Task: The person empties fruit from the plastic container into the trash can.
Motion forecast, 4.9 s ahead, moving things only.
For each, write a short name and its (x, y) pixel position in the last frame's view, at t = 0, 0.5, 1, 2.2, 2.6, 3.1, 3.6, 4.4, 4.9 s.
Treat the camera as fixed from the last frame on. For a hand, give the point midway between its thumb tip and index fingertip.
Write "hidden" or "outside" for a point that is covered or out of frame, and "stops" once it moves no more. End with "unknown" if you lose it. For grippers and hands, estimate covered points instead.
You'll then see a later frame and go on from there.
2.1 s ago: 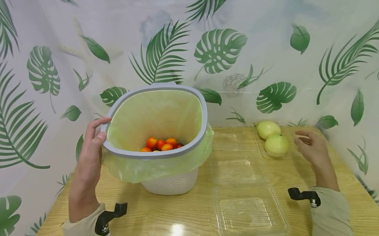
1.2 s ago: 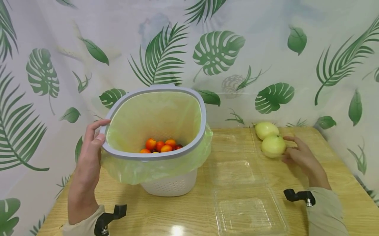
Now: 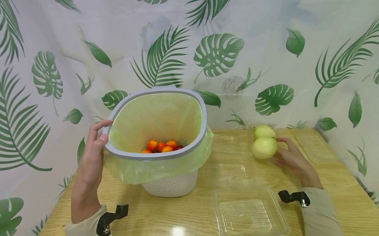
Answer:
clear plastic container: (264, 143) (268, 140) (270, 136) (274, 118) (270, 112) (254, 99) (228, 85) (197, 84) (194, 83)
yellow-green pear: (264, 133) (267, 132) (268, 127) (272, 106) (269, 100) (252, 84) (225, 68) (193, 67) (190, 68)
yellow-green pear: (264, 147) (270, 145) (273, 139) (276, 123) (272, 119) (258, 106) (227, 95) (192, 101) (190, 103)
right hand: (273, 143) (275, 143) (279, 136) (287, 119) (285, 115) (272, 102) (246, 91) (215, 99) (210, 106)

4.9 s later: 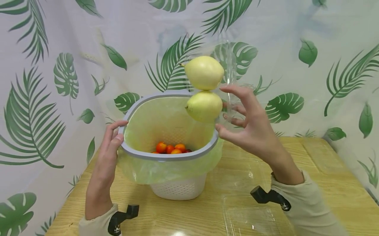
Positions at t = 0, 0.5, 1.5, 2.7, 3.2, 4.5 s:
clear plastic container: (208, 87) (208, 87) (208, 85) (211, 85) (214, 84) (302, 112)
yellow-green pear: (204, 73) (203, 72) (201, 70) (166, 146) stops
yellow-green pear: (204, 106) (202, 104) (203, 102) (202, 101) (190, 108) (185, 143)
right hand: (223, 110) (218, 112) (215, 112) (215, 112) (215, 112) (307, 124)

